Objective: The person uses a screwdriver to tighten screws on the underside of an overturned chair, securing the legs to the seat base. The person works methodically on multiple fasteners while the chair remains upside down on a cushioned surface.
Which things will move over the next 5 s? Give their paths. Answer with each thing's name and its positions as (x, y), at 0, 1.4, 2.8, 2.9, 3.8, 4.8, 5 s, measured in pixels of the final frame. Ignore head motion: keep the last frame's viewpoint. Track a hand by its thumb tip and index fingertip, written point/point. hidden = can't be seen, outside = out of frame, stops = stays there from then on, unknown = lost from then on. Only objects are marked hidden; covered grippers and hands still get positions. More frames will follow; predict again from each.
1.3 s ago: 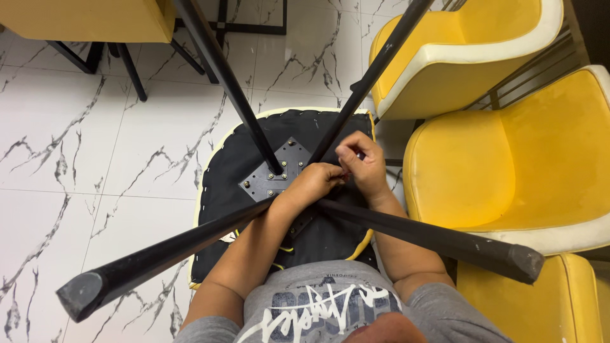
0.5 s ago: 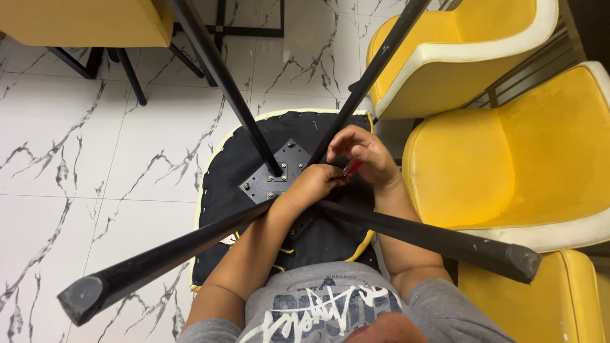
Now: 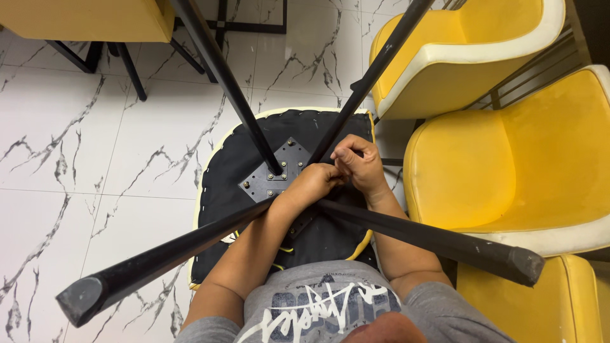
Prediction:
right hand: (340, 150)/(337, 157) (348, 145)/(343, 155) (351, 157)/(351, 162) (348, 155)/(346, 160) (348, 168)/(340, 166) (347, 157)/(343, 164) (346, 149)/(342, 155)

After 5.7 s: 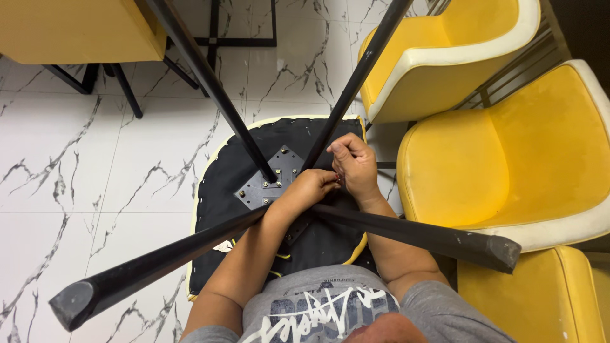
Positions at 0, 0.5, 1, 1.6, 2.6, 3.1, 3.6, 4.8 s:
right hand: (334, 146)/(332, 154) (328, 154)/(327, 162) (333, 167)/(331, 173) (336, 160)/(328, 164) (341, 150)/(341, 160) (337, 164)/(336, 171) (336, 159)/(332, 159) (329, 157)/(326, 158)

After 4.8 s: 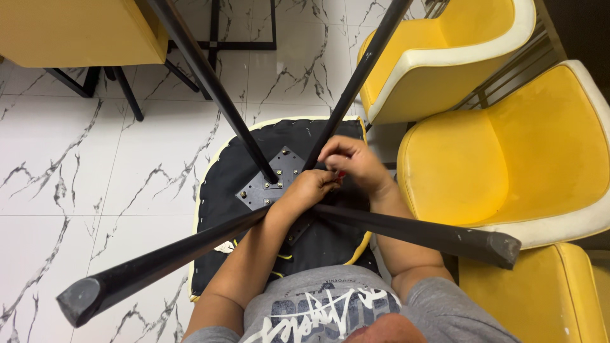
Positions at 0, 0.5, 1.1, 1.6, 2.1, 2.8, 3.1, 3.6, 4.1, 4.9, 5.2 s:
right hand: (329, 158)/(326, 158) (337, 160)/(340, 168) (333, 152)/(334, 161) (331, 165)/(329, 172) (335, 161)/(330, 164) (327, 161)/(330, 163) (329, 161)/(332, 171) (336, 168)/(338, 174) (332, 162)/(333, 166) (332, 161)/(330, 163) (333, 152)/(333, 161)

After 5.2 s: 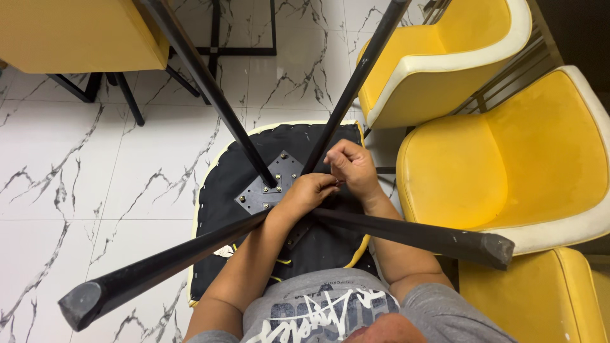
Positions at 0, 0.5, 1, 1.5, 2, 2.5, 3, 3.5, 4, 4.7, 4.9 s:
right hand: (332, 155)/(331, 163) (327, 167)/(328, 174) (330, 159)/(326, 161) (330, 154)/(331, 164) (329, 161)/(331, 171) (334, 167)/(330, 171) (330, 157)/(332, 167) (337, 161)/(335, 174) (328, 164)/(329, 170) (325, 169)/(326, 175) (324, 155)/(328, 165)

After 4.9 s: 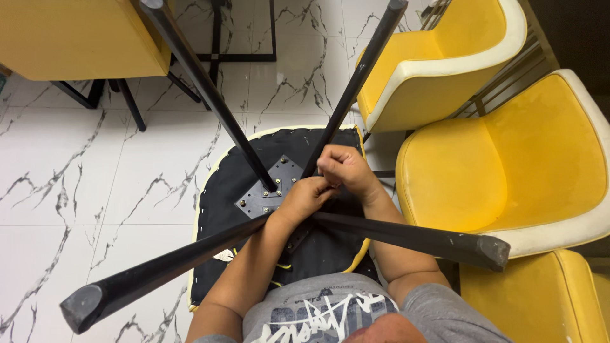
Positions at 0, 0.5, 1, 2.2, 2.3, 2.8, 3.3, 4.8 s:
right hand: (321, 160)/(326, 170) (325, 163)/(324, 168) (325, 153)/(328, 159) (337, 152)/(333, 162) (340, 152)/(335, 160) (327, 155)/(325, 166) (331, 166)/(326, 170) (323, 164)/(324, 171)

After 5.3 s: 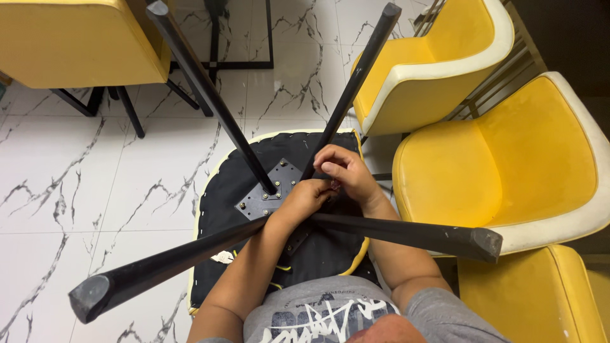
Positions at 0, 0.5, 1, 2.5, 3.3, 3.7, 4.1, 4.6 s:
right hand: (323, 166)/(320, 167) (324, 159)/(325, 162) (332, 157)/(330, 167) (330, 156)/(329, 166) (328, 160)/(328, 168) (332, 162)/(330, 171) (328, 160)/(325, 165) (340, 150)/(336, 158)

